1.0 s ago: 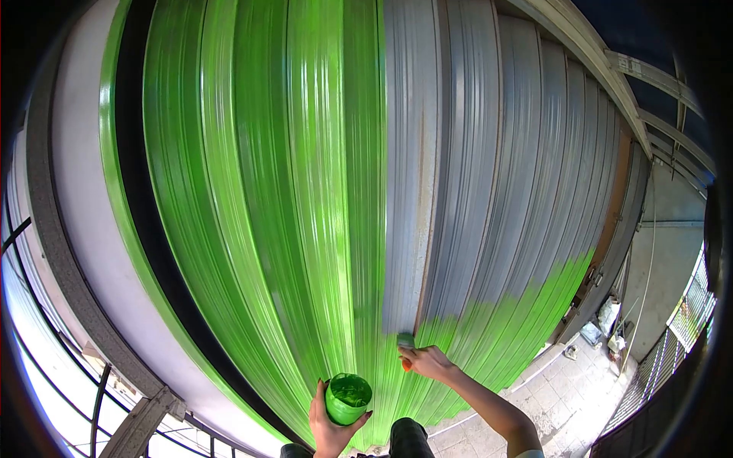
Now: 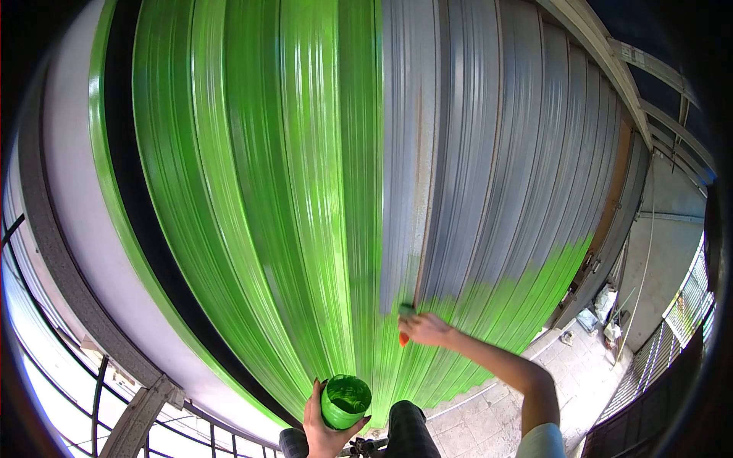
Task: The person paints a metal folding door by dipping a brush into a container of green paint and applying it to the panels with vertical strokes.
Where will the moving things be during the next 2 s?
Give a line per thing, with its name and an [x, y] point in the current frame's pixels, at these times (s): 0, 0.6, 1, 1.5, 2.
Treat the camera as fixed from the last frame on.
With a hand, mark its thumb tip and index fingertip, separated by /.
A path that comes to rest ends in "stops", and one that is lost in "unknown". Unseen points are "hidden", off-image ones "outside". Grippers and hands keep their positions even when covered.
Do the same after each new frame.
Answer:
paintbrush with orange handle: [405, 319] [407, 337] [430, 274] [403, 320] [390, 327]
right hand: [408, 327]/[405, 321] [404, 350]/[403, 344] [426, 292]/[424, 280] [407, 329]/[402, 326] [388, 337]/[390, 331]

